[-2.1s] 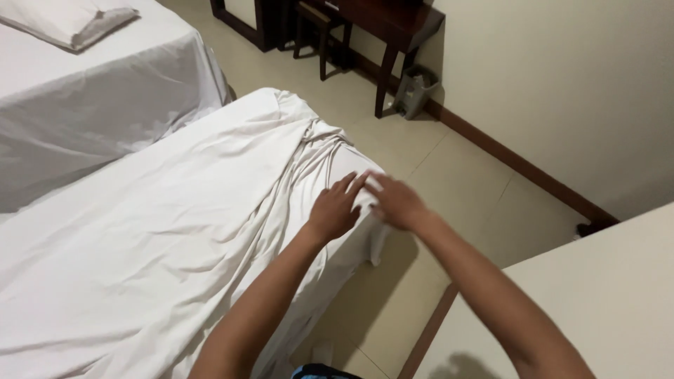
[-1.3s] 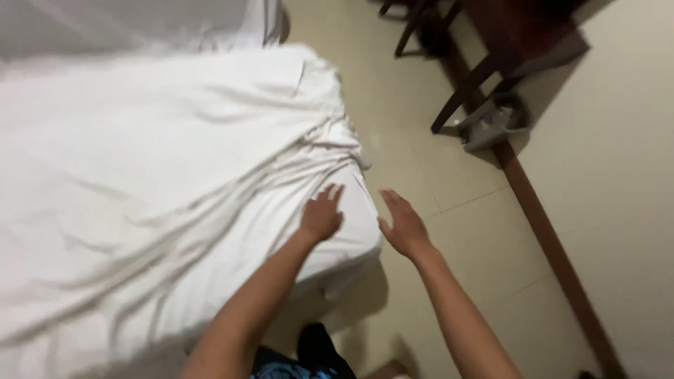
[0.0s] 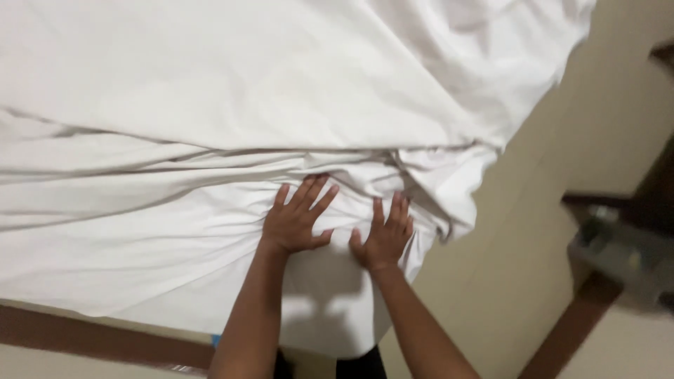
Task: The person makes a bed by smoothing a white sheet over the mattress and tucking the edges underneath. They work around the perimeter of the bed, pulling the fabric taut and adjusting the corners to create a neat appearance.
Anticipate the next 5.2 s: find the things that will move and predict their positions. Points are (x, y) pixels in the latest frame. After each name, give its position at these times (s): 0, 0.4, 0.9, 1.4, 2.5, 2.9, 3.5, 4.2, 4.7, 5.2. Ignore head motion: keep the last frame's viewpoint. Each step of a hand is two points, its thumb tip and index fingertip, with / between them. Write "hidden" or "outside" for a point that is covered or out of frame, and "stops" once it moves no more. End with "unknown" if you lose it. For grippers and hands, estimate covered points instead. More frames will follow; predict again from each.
white bed sheet: (263, 132) (282, 158) (284, 199) (293, 245) outside outside outside stops
left hand: (331, 230)/(335, 188) (330, 229)/(334, 206) (345, 296)/(342, 293) outside outside outside outside unknown
right hand: (355, 229)/(377, 199) (358, 230)/(364, 204) (381, 278)/(367, 271) outside outside outside outside outside unknown

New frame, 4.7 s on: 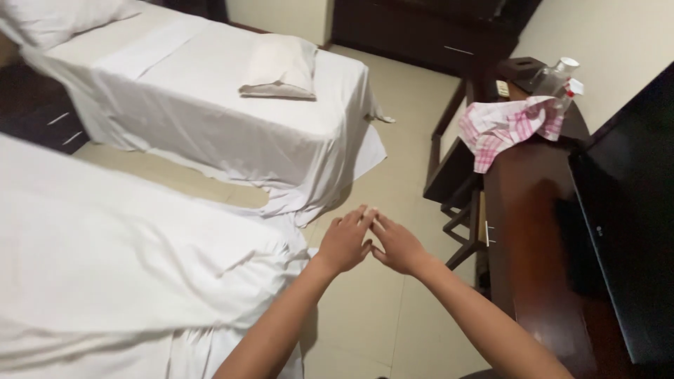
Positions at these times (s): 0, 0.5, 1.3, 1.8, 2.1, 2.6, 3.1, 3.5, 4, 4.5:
left hand: (370, 244)/(373, 209) (383, 123)/(385, 94) (280, 41)/(269, 18) (208, 56)/(185, 39) (171, 45)/(147, 26) (143, 25)/(119, 8) (61, 1)/outside (5, 16)/outside outside outside
right hand: (372, 246)/(369, 216) (386, 127)/(381, 104) (283, 48)/(270, 31) (207, 59)/(188, 46) (174, 40)/(155, 31) (143, 25)/(123, 14) outside (3, 7)/outside outside outside

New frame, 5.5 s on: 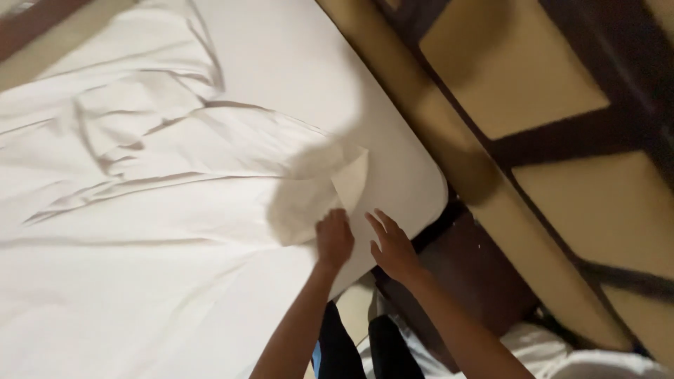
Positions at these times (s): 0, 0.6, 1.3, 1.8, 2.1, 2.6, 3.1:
white bed sheet: (137, 200) (44, 299) (118, 300) (133, 311) (143, 317) (162, 338) (175, 326)
left hand: (343, 223)/(344, 218) (373, 278)/(355, 259) (375, 320)/(373, 302) (257, 340)/(256, 336) (290, 332)/(277, 324) (328, 366)/(314, 366) (365, 337)/(347, 320)
right hand: (371, 243)/(367, 214) (409, 271)/(404, 262) (381, 289)/(359, 285) (395, 258)/(377, 261) (392, 268)/(368, 270) (396, 285)/(380, 291) (379, 280)/(371, 254)

